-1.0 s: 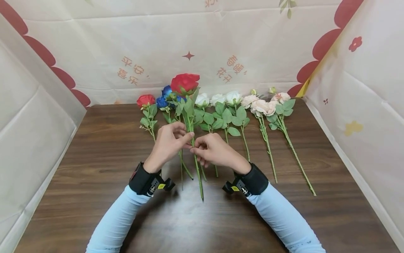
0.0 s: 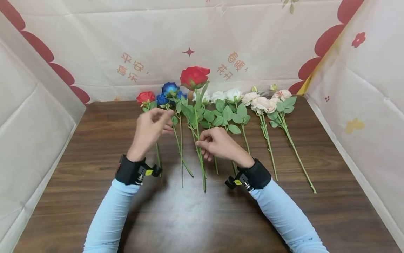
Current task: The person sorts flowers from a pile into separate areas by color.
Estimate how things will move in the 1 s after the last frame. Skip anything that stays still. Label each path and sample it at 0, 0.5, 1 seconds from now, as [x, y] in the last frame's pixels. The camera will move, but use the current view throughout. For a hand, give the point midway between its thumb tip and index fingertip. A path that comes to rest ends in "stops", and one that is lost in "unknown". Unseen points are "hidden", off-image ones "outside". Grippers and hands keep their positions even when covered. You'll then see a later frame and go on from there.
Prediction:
red rose: [196, 121] [168, 131] [129, 130]
left hand: [178, 113] [116, 104] [108, 102]
right hand: [205, 148] [177, 153] [141, 146]

